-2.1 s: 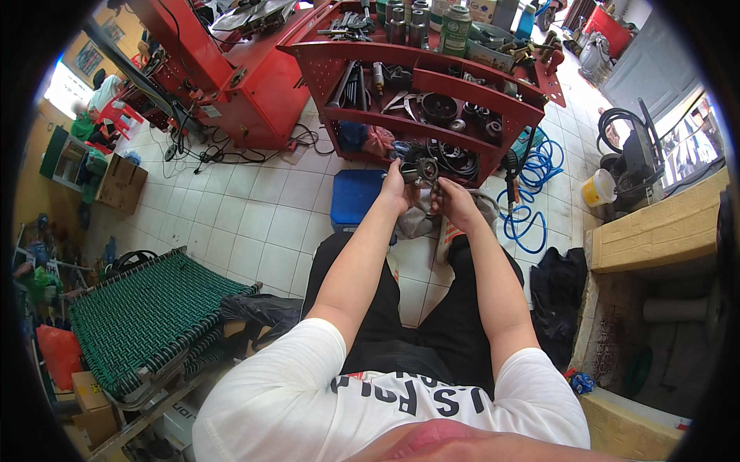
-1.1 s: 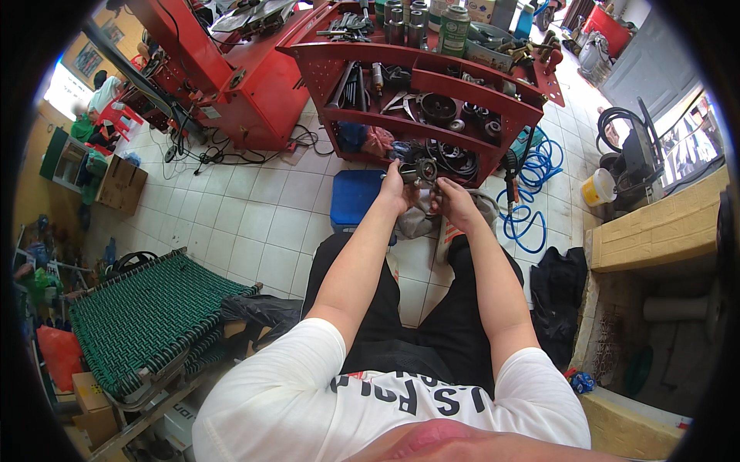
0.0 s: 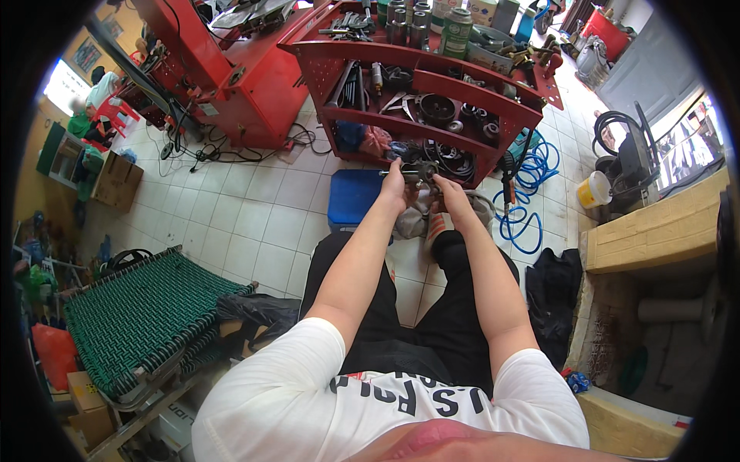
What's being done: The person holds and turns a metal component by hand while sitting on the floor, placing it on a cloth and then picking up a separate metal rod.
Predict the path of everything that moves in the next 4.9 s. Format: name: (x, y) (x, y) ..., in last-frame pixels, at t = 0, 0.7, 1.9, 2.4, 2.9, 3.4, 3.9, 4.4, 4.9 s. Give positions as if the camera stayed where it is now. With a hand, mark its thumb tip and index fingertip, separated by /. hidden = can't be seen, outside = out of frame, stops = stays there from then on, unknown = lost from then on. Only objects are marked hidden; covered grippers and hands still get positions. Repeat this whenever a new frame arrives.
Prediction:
right hand: (437, 176)/(427, 183) (439, 182)/(430, 193) (438, 180)/(428, 187) (443, 174)/(429, 182) (436, 173)/(426, 181) (433, 174)/(426, 181) (430, 182)/(430, 181) (431, 190)/(434, 183) (432, 192)/(437, 185)

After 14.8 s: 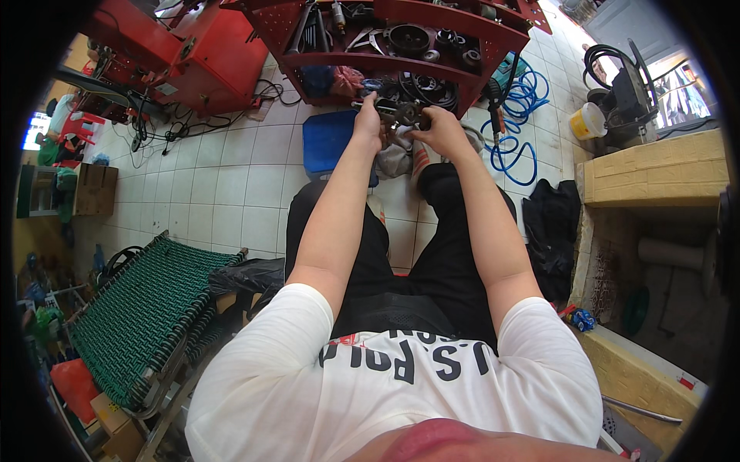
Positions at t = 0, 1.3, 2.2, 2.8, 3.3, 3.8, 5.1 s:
dark metal component with round opening: (400, 113) (397, 109) (405, 118) (405, 119) (411, 119) (417, 120) (419, 107)
left hand: (374, 92)/(391, 102) (372, 91)/(396, 99) (387, 92)/(400, 105) (390, 96)/(405, 108) (402, 101)/(413, 121) (406, 104)/(421, 140) (419, 113)/(421, 103)
right hand: (411, 135)/(422, 122) (456, 93)/(442, 93) (423, 103)/(420, 116) (421, 103)/(419, 115) (423, 102)/(421, 113) (430, 97)/(422, 110) (440, 95)/(427, 106)

